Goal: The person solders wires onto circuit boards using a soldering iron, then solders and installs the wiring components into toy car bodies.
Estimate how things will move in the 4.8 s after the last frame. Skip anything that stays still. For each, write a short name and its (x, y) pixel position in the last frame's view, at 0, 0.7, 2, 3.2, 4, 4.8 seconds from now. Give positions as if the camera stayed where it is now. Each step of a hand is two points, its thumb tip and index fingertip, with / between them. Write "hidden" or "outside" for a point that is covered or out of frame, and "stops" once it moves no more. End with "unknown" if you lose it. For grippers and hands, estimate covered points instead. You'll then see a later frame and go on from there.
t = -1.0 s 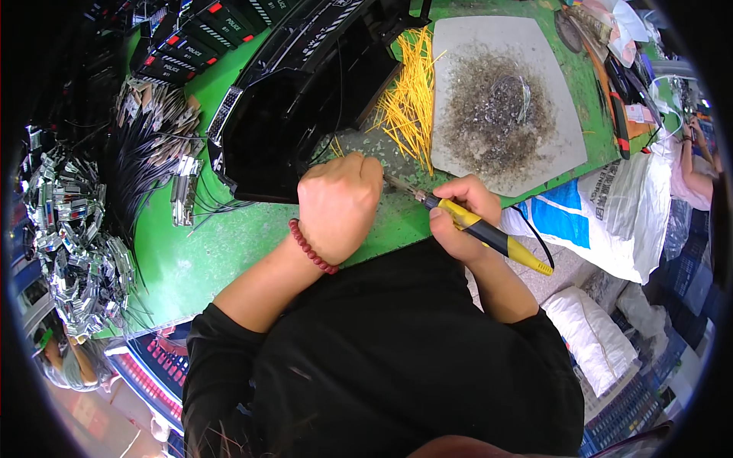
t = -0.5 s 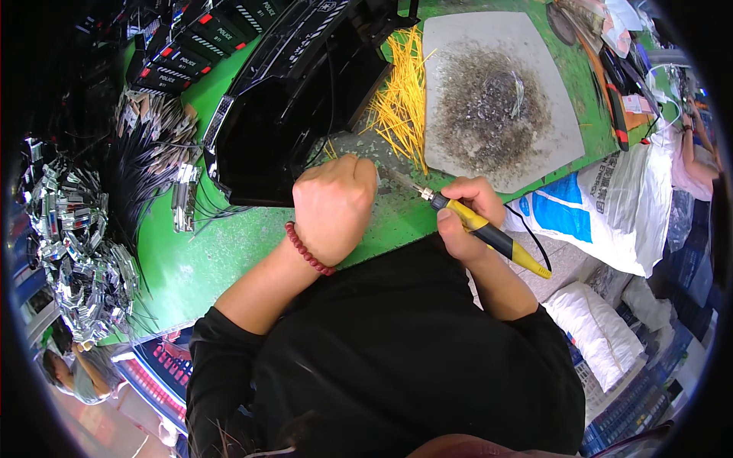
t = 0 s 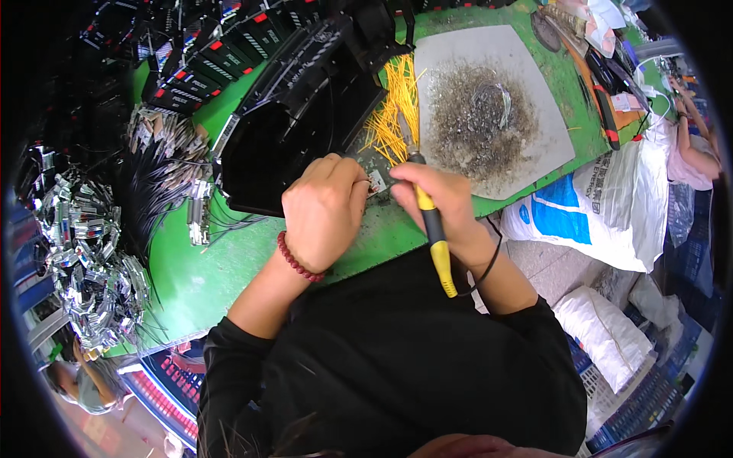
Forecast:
yellow and black soldering iron: (429, 212) (415, 211) (426, 201) (452, 189) (499, 213) (436, 201)
thin black wire: hidden (252, 271) (251, 271) (252, 265) (261, 259) (255, 262)
left hand: (359, 185)/(355, 183) (367, 185)/(361, 173) (367, 191)/(371, 180) (384, 197)/(381, 191) (374, 193)/(370, 190) (381, 200)/(375, 198)
right hand: (394, 191)/(398, 171) (399, 200)/(391, 186) (397, 182)/(395, 170) (409, 193)/(425, 153) (483, 203)/(461, 166) (398, 199)/(397, 169)

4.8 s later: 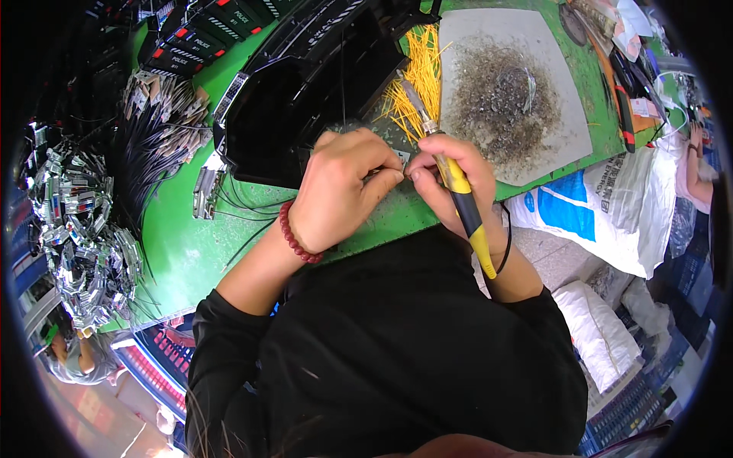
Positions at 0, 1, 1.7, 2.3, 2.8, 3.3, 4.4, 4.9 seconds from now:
yellow and black soldering iron: (455, 181) (580, 186) (579, 195) (497, 222) (490, 224) (496, 222) (508, 213) (483, 203)
thin black wire: (254, 236) (267, 225) (261, 229) stops
right hand: (413, 174)/(417, 143) (565, 161)/(569, 155) (562, 169)/(568, 164) (465, 208)/(477, 194) (456, 213)/(468, 197) (465, 211)/(477, 197) (477, 202)/(486, 190) (447, 179)/(448, 161)

